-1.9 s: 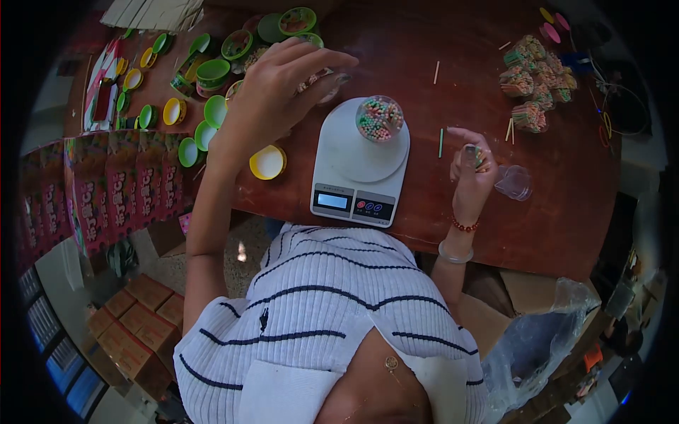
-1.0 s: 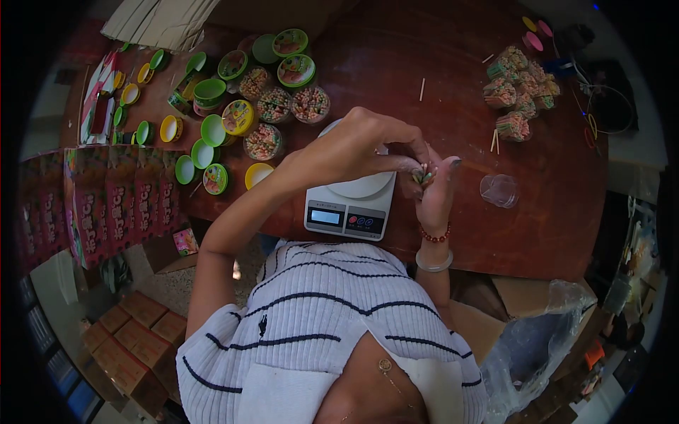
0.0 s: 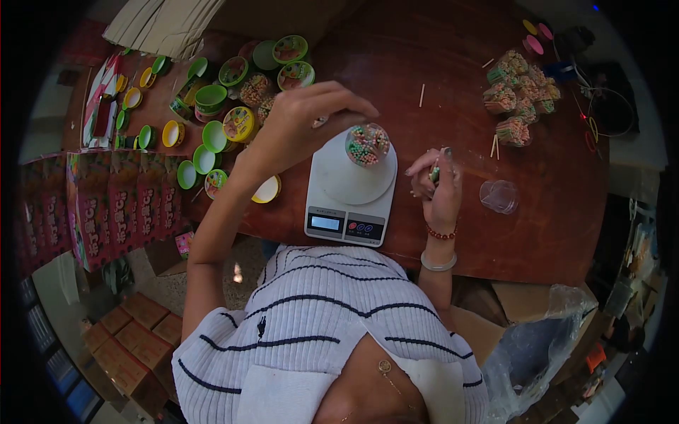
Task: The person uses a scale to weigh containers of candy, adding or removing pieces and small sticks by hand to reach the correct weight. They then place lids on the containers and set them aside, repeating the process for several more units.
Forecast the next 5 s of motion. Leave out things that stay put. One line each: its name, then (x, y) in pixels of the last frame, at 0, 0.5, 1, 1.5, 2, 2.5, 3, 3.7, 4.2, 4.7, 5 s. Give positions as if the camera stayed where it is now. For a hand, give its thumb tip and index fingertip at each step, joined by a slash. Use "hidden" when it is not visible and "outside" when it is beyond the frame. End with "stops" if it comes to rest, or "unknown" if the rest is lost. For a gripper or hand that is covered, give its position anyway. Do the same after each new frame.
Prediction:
clear cup of candy sticks: (367, 145) (367, 145) (367, 145) (367, 145) (367, 145) (367, 145) (367, 145) (367, 145) (364, 154) (340, 98) (330, 76)
bunch of colorful candy sticks: (435, 175) (448, 176) (448, 176) (447, 175) (423, 178) (444, 178) (451, 176) (455, 178) (457, 180) (481, 203) (476, 203)
left hand: (360, 120)/(369, 112) (373, 152)/(383, 139) (308, 117)/(323, 103) (356, 129)/(371, 114) (416, 169)/(424, 155) (365, 139)/(367, 131) (379, 158)/(407, 106) (310, 118)/(322, 81) (361, 172)/(392, 129) (375, 70)/(385, 38) (508, 114)/(508, 75)
right hand: (446, 149)/(411, 173) (464, 154)/(429, 172) unknown

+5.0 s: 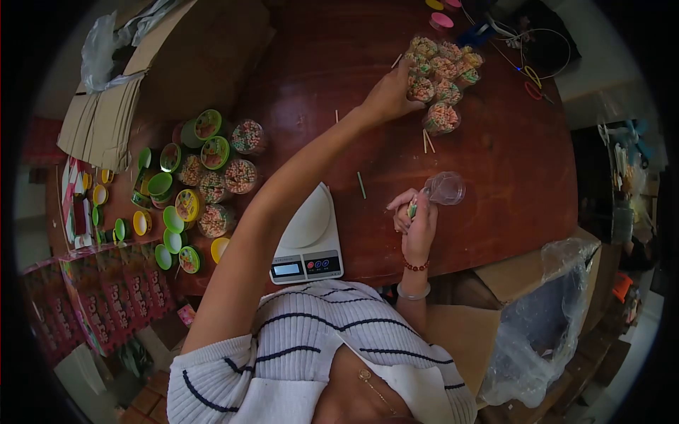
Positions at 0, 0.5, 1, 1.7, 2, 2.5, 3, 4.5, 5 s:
clear cup of candy sticks: (420, 90) (303, 196) hidden hidden hidden (272, 218) stops
bunch of colorful candy sticks: (412, 209) (382, 200) (360, 201) (362, 200) (357, 202) (373, 199) (381, 200) (385, 199) (395, 185)
left hand: (425, 105)/(414, 66) (298, 220)/(302, 173) (340, 208)/(345, 190) (337, 201)/(345, 188) (335, 200)/(342, 185) (289, 178)/(285, 170) (275, 174)/(274, 163) (282, 202)/(271, 151) (279, 202)/(275, 160)
right hand: (426, 189)/(393, 210) (392, 175)/(362, 203) (372, 166)/(330, 174) (371, 170)/(349, 175) (367, 171)/(340, 185) (393, 167)/(349, 206) (400, 171)/(358, 206) (403, 171)/(364, 204) unknown

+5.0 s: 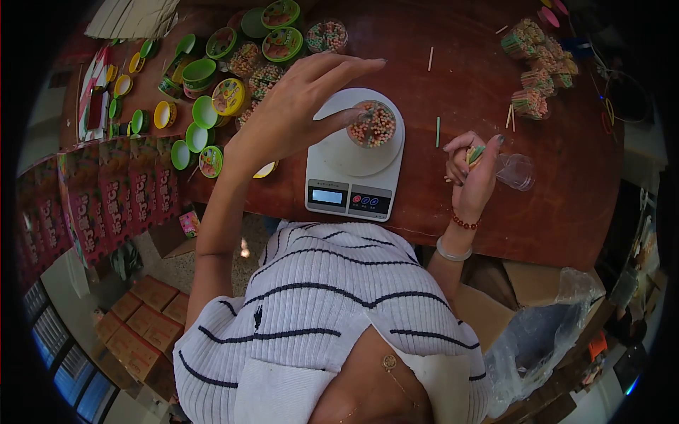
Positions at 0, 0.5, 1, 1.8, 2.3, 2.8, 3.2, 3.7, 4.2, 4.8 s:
clear cup of candy sticks: (371, 124) (399, 36) (336, 10) stops
clear cup of candy sticks: (529, 104) (529, 104) (530, 100) (361, 107) stops
bunch of colorful candy sticks: (485, 147) (495, 138) (480, 137) (432, 134) (421, 135) (450, 145) (439, 141) (419, 138) (446, 138) (448, 141)
left hand: (363, 115)/(379, 63) (401, 50)/(415, 20) (385, 14)/outside (415, 129)/(430, 113) (391, 104)/(404, 93) (364, 97)/(370, 86) (420, 146)/(438, 120) (393, 106)/(395, 97) (363, 86)/(365, 74) (362, 107)/(365, 95)

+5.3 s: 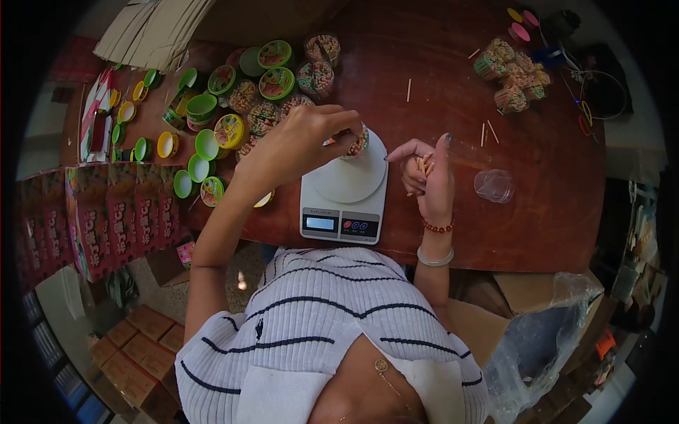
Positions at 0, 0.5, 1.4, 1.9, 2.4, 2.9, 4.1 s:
clear cup of candy sticks: (351, 141) (351, 141) (351, 141) (351, 141) (351, 141) (358, 141) (345, 75)
clear cup of candy sticks: (510, 100) (510, 100) (510, 100) (510, 100) (510, 100) (510, 100) (373, 147)
bunch of colorful candy sticks: (425, 164) (409, 164) (408, 162) (437, 169) hidden hidden (446, 181)
left hand: (348, 141)/(351, 131) (385, 158)/(403, 132) (355, 117)/(351, 106) (341, 121)/(346, 110) (290, 115)/(296, 103) (362, 153)/(392, 105) (327, 74)/(339, 43)
right hand: (449, 134)/(391, 161) (448, 121)/(381, 115) (430, 122)/(371, 135) (462, 136)/(404, 137) (456, 186)/(454, 184) (428, 176)/(440, 177) (367, 165)/(379, 121)

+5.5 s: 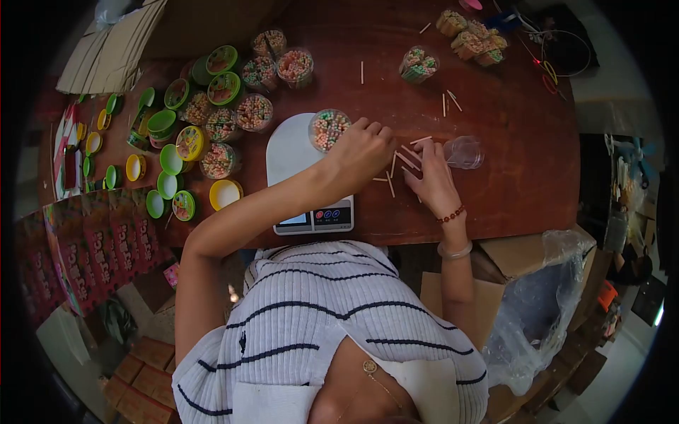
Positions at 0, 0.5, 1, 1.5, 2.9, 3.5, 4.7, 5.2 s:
bunch of colorful candy sticks: (410, 157) (410, 147) (380, 113) (360, 115) (390, 120) hidden hidden hidden
left hand: (371, 155)/(384, 145) (375, 177)/(380, 166) (296, 134)/(300, 119) (331, 132)/(341, 108) (333, 148)/(339, 136) (340, 124)/(348, 107) (306, 125)/(300, 124) (364, 129)/(374, 114)
right hand: (410, 170)/(418, 146) (413, 160)/(414, 151) (379, 118)/(375, 107) (346, 127)/(341, 114) (381, 121)/(372, 114) (343, 134)/(337, 123) (391, 165)/(404, 156) (372, 138)/(388, 122)

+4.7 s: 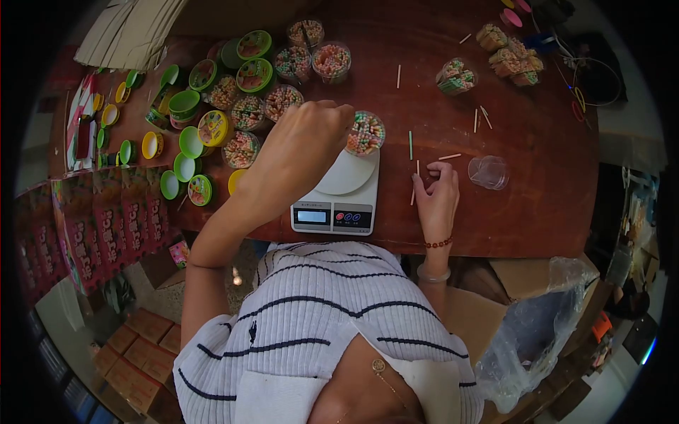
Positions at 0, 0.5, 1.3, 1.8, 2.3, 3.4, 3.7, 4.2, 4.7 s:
pale orange candy stick: (413, 196) (413, 196) (413, 196) (413, 196) hidden (352, 128) hidden hidden hidden
pale orange candy stick: hidden hidden (437, 189) (392, 131) hidden hidden hidden hidden hidden
pale pink candy stick: (450, 157) (450, 157) (450, 157) hidden hidden (440, 166) (410, 153) (379, 139) hidden
left hand: (342, 129)/(336, 127) (404, 143)/(416, 130) (359, 119)/(366, 110) (343, 106)/(349, 94) (411, 200)/(415, 197) (340, 130)/(349, 120) (345, 138)/(350, 121) (355, 160)/(377, 99) (358, 156)/(381, 85)
right hand: (417, 175)/(432, 168) (407, 150)/(426, 137) (438, 191)/(443, 186) (404, 134)/(406, 121) (448, 150)/(447, 138) (449, 172)/(445, 160) (417, 154)/(417, 146) (386, 144)/(390, 137) (434, 139)/(438, 128)

